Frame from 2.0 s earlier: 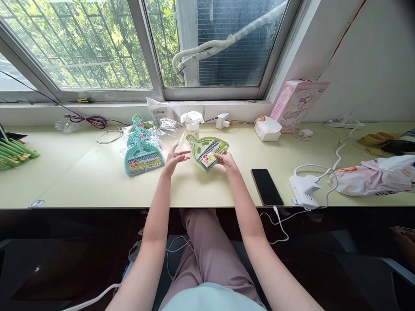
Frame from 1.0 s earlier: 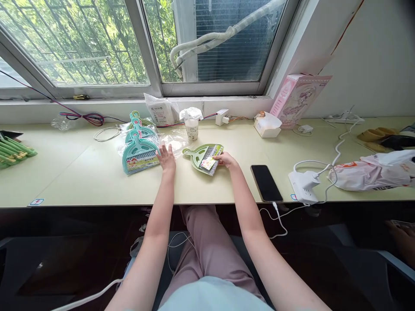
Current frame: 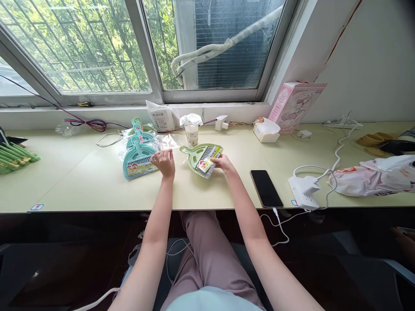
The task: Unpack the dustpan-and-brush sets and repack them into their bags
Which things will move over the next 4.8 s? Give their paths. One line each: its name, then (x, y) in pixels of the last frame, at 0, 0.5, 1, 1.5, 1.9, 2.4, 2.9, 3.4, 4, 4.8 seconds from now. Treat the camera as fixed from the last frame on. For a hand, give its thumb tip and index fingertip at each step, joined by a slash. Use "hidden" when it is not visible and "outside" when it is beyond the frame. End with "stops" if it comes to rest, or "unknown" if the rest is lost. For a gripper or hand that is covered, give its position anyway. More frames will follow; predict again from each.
green dustpan: (203, 159) (194, 161) (198, 150) (198, 148) (198, 147) (202, 144) (200, 144) stops
green hand brush: (204, 159) (195, 161) (198, 150) (199, 148) (199, 147) (203, 144) (200, 144) stops
printed label card: (207, 162) (201, 165) (202, 157) (202, 156) (203, 155) (206, 152) (204, 153) (204, 153) (204, 154) (202, 152)
clear plastic bag: (168, 144) (174, 143) (182, 137) (188, 140) (193, 139) (200, 139) (198, 142) stops
left hand: (172, 151)/(173, 150) (169, 149)/(170, 148) (181, 152)/(182, 153) (186, 154)/(187, 156) (181, 147)/(168, 139) (198, 155)/(199, 151) (197, 156)/(195, 151) (198, 156)/(196, 152) (199, 158)/(196, 151) (196, 154)/(193, 149)
right hand: (209, 160)/(211, 157) (201, 161)/(203, 159) (202, 155)/(205, 155) (203, 154)/(204, 153) (203, 154)/(205, 153) (206, 152)/(209, 150) (208, 151)/(209, 149) (204, 153)/(208, 152) stops

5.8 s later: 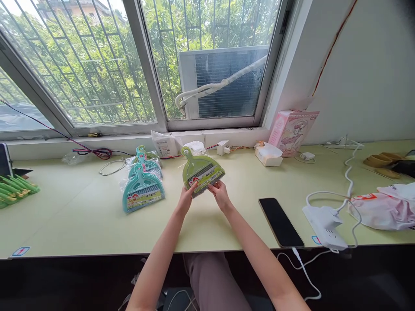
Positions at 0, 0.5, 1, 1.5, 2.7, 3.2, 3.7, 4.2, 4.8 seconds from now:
green dustpan: (202, 170) (196, 169) (192, 173) (199, 177) (201, 178) (199, 177) (187, 186) (139, 193) (144, 184)
green hand brush: (202, 170) (196, 169) (192, 173) (199, 177) (201, 178) (199, 177) (187, 186) (139, 193) (144, 184)
printed label card: (205, 178) (198, 177) (195, 180) (202, 185) (202, 186) (201, 185) (189, 194) (142, 201) (146, 192)
clear plastic bag: (202, 171) (196, 171) (192, 176) (199, 181) (201, 182) (199, 179) (187, 187) (139, 194) (144, 185)
left hand: (197, 182)/(198, 178) (196, 184)/(194, 181) (188, 185)/(187, 182) (196, 191)/(196, 188) (200, 194)/(199, 189) (195, 191)/(178, 179) (179, 198)/(175, 195) (128, 207)/(112, 205) (154, 178)/(146, 168)
right hand: (208, 183)/(210, 179) (208, 183)/(205, 182) (216, 181)/(212, 181) (215, 179)/(216, 182) (215, 182)/(216, 175) (213, 182)/(213, 179) (200, 196)/(200, 190) (198, 198)/(195, 195) (199, 197)/(195, 197)

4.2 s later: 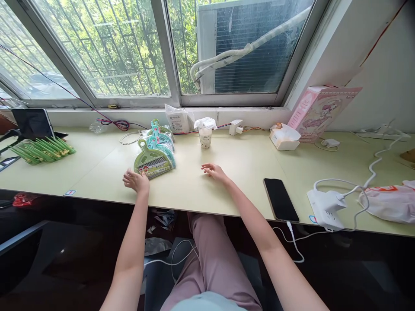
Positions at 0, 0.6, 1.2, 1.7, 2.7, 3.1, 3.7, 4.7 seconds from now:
green dustpan: (152, 161) (157, 153) (156, 159) (158, 165) (159, 168) (157, 172) (184, 160) (209, 152)
green hand brush: (152, 161) (157, 153) (156, 159) (158, 165) (160, 168) (157, 172) (184, 160) (210, 152)
printed label card: (154, 168) (158, 160) (157, 167) (159, 173) (162, 176) (158, 180) (185, 169) (212, 159)
clear plastic bag: (152, 162) (156, 153) (156, 159) (158, 166) (160, 170) (157, 174) (185, 162) (208, 151)
left hand: (143, 170)/(131, 168) (165, 149)/(158, 139) (166, 153)/(167, 148) (175, 158)/(178, 154) (151, 167)/(141, 165) (145, 179)/(138, 183) (174, 158)/(174, 157) (193, 154)/(195, 153)
right hand: (204, 169)/(201, 167) (205, 170)/(201, 169) (206, 168)/(202, 168) (207, 168)/(203, 168) (211, 169)/(206, 170) (211, 170)/(206, 170) (216, 156)/(211, 162) (215, 159)/(219, 158)

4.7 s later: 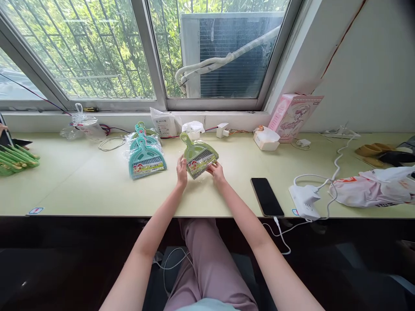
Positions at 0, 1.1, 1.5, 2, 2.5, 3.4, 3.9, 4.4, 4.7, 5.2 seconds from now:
green dustpan: (199, 155) (197, 161) (204, 153) (203, 159) (209, 166) (201, 172) (199, 173) (199, 173) (199, 174) (200, 166)
green hand brush: (200, 155) (197, 161) (205, 153) (204, 162) (209, 168) (237, 175) (226, 174) (227, 175) (228, 177) (209, 166)
printed label card: (202, 162) (209, 165) (211, 160) (244, 162) stops
clear plastic bag: (198, 155) (151, 154) (161, 186) stops
left hand: (183, 158)/(185, 157) (147, 149)/(145, 149) (194, 152)/(194, 150) (191, 156)/(195, 157) (203, 161)/(204, 158) (191, 163)/(187, 169) (187, 158)/(189, 157) (168, 154)/(172, 152) (188, 167)/(187, 167) (194, 158)/(193, 154)
right hand: (205, 162)/(209, 161) (207, 163)/(209, 160) (213, 159)/(216, 157) (239, 157)/(233, 157) (206, 161)/(208, 160) (233, 165)/(238, 165) (233, 161)/(230, 161) (237, 161)/(236, 159) (232, 164)/(232, 165) (216, 157)/(216, 157)

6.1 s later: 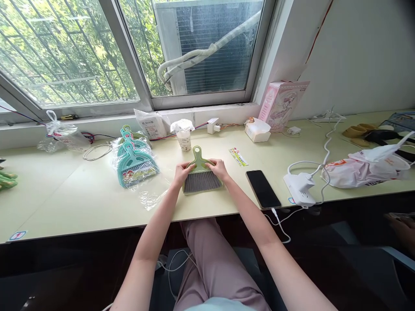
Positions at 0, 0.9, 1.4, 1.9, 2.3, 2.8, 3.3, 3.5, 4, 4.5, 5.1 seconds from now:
green dustpan: (201, 174) (198, 166) (196, 165) (199, 163) (195, 157) (201, 157) (203, 158) (202, 158) (202, 160) (199, 163) (194, 167)
green hand brush: (201, 174) (198, 167) (197, 165) (199, 163) (196, 157) (202, 157) (204, 157) (203, 158) (202, 160) (200, 163) (195, 167)
printed label card: (238, 156) (234, 158) (230, 160) (202, 173) (197, 167) (204, 167) (208, 169) (206, 170) (207, 169) (204, 169) (194, 171)
clear plastic bag: (152, 194) (152, 194) (152, 194) (152, 194) (152, 194) (152, 194) (158, 210) (153, 209) (160, 204) (153, 166) (164, 156)
left hand: (197, 164)/(197, 162) (193, 165)/(191, 164) (192, 166)/(189, 164) (195, 165)/(194, 164) (194, 167)/(189, 158) (185, 167)/(177, 158) (178, 192)/(178, 192) (171, 195)/(164, 185) (169, 192)/(175, 192) (164, 160)/(170, 157) (175, 158)/(182, 154)
right hand: (205, 163)/(203, 162) (237, 163)/(239, 155) (234, 163)/(236, 161) (211, 170)/(213, 164) (214, 157)/(218, 157) (206, 162)/(207, 162) (209, 162)/(210, 160) (209, 163)/(209, 161) (208, 163)/(209, 161) (206, 165)/(206, 163) (202, 168)/(201, 166)

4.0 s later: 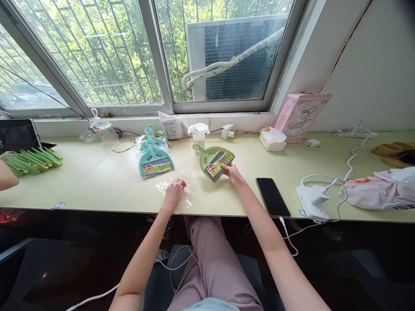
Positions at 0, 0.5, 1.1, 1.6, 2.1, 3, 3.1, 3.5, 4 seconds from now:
green dustpan: (214, 161) (211, 163) (206, 167) (209, 164) (211, 159) (219, 152) (219, 152) (227, 151) (223, 153)
green hand brush: (215, 161) (212, 163) (207, 167) (209, 164) (211, 159) (220, 152) (220, 152) (227, 151) (223, 153)
printed label card: (219, 165) (217, 167) (211, 169) (214, 167) (216, 164) (223, 158) (223, 158) (229, 157) (226, 160)
clear plastic bag: (176, 189) (174, 160) (185, 152) (189, 149) (200, 144) (216, 146) (217, 147) (228, 149) (226, 153)
left hand: (182, 186)/(186, 187) (180, 157)/(185, 155) (190, 156)/(196, 154) (193, 153)/(199, 153) (183, 149)/(175, 144) (216, 161)/(212, 153) (218, 163)/(213, 153) (225, 170)/(223, 163) (222, 166)/(220, 163)
right hand: (220, 165)/(220, 163) (218, 166)/(218, 165) (213, 168)/(213, 166) (213, 167)/(214, 166) (217, 163)/(216, 163) (222, 160)/(224, 159) (221, 160)/(223, 160) (228, 158)/(230, 157) (224, 159)/(226, 159)

